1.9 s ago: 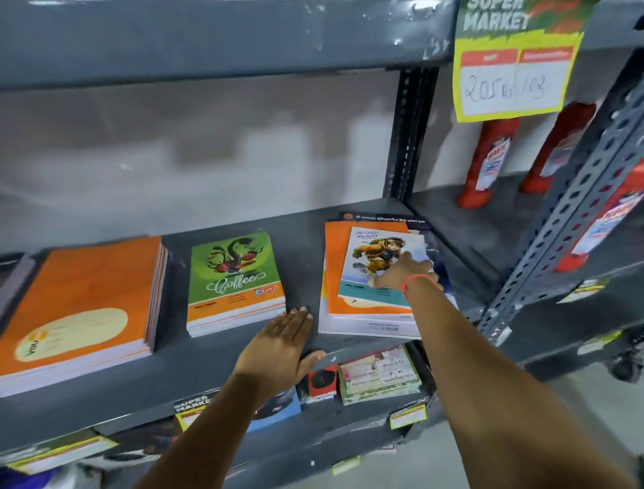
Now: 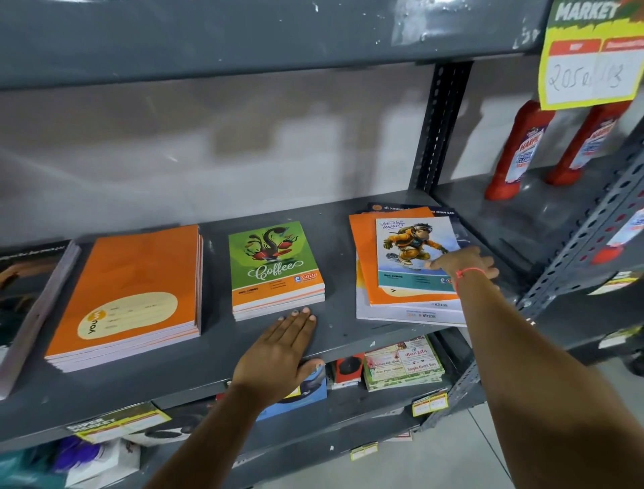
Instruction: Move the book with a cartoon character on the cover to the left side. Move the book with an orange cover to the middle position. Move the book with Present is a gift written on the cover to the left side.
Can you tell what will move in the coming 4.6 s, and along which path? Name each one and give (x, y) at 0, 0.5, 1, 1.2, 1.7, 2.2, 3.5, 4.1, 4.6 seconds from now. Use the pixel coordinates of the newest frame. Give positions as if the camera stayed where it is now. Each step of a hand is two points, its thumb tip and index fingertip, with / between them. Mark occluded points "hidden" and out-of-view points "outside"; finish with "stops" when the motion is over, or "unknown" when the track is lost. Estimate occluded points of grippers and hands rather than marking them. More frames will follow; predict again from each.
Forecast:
small notebook with cartoon snowboarder cover: (417, 253) (390, 237) (348, 213) (274, 246) (271, 261) stops
orange notebook: (367, 257) (367, 257) (367, 257) (367, 257) (367, 257) (412, 254) (106, 292) (130, 288) (130, 288)
'Present is a gift' notebook: (411, 311) (411, 311) (411, 311) (411, 311) (411, 311) (411, 311) (411, 311) (411, 311) (431, 258)
left hand: (321, 343)/(306, 331) (321, 343)/(308, 333) (320, 345)/(310, 332) (323, 361)/(315, 332) (322, 366)/(312, 334) (377, 289)/(372, 290) (64, 342)/(53, 353) (236, 272)/(246, 275) (377, 292)/(372, 289)

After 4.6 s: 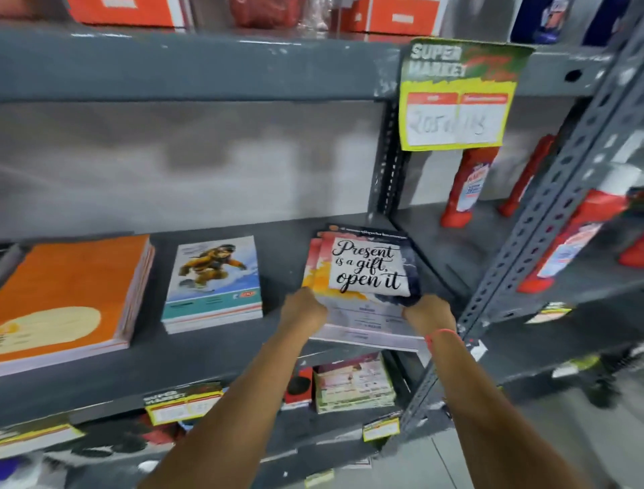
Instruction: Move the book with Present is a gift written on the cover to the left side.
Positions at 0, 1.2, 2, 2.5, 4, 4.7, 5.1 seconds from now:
'Present is a gift' notebook: (366, 280) outside outside outside outside hidden hidden
'Present is a gift' notebook: (311, 264) (311, 264) (311, 264) (311, 264) (240, 245) outside outside
left hand: (315, 311)/(312, 308) outside outside (95, 276)/(111, 270) (154, 277)/(158, 270) outside outside
right hand: (404, 308)/(415, 311) outside outside (196, 263)/(204, 265) (289, 277)/(291, 265) outside outside

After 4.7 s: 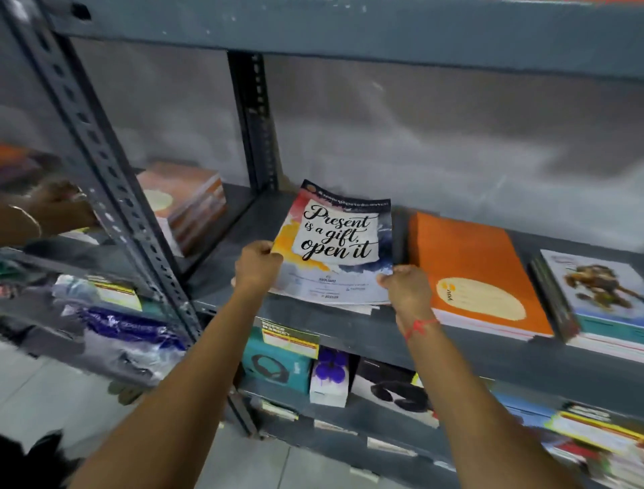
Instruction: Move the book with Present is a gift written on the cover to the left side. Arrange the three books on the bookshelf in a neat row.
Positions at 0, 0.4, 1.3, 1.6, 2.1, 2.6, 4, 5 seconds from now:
'Present is a gift' notebook: (334, 245) (330, 249) (328, 241) (327, 243) (330, 239) (329, 237) (323, 237) (323, 237)
left hand: (274, 262)/(284, 259) (258, 250)/(265, 248) (262, 281)/(263, 259) (258, 284)/(257, 262) (260, 277)/(256, 259) (260, 275)/(258, 259) (427, 297)/(404, 275) (423, 302)/(416, 287)
right hand: (379, 277)/(378, 282) (386, 270)/(399, 266) (356, 306)/(375, 277) (360, 307)/(375, 280) (362, 300)/(376, 281) (366, 299)/(379, 280) (544, 309)/(553, 295) (530, 327)/(532, 306)

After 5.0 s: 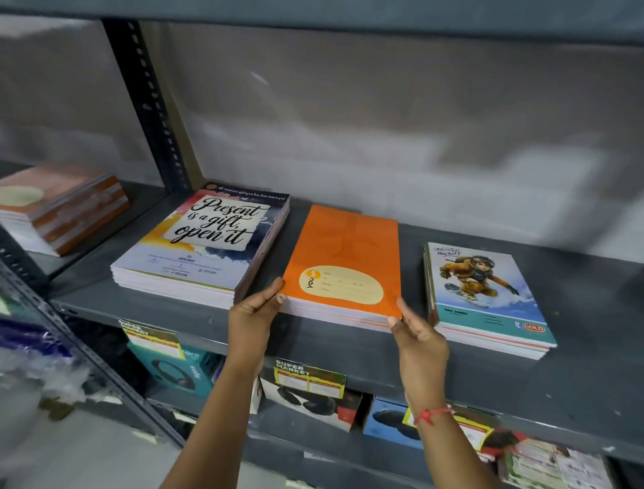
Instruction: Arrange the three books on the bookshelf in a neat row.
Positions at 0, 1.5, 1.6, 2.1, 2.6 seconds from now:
small notebook with cartoon snowboarder cover: (485, 290) (485, 290) (485, 290) (468, 289) (462, 288)
left hand: (283, 296)/(281, 280) (279, 296)/(275, 283) (289, 298)/(279, 279) (446, 317)/(433, 295) (441, 328)/(432, 301)
right hand: (388, 318)/(396, 297) (390, 321)/(395, 300) (410, 330)/(408, 310) (531, 338)/(539, 315) (531, 346)/(537, 316)

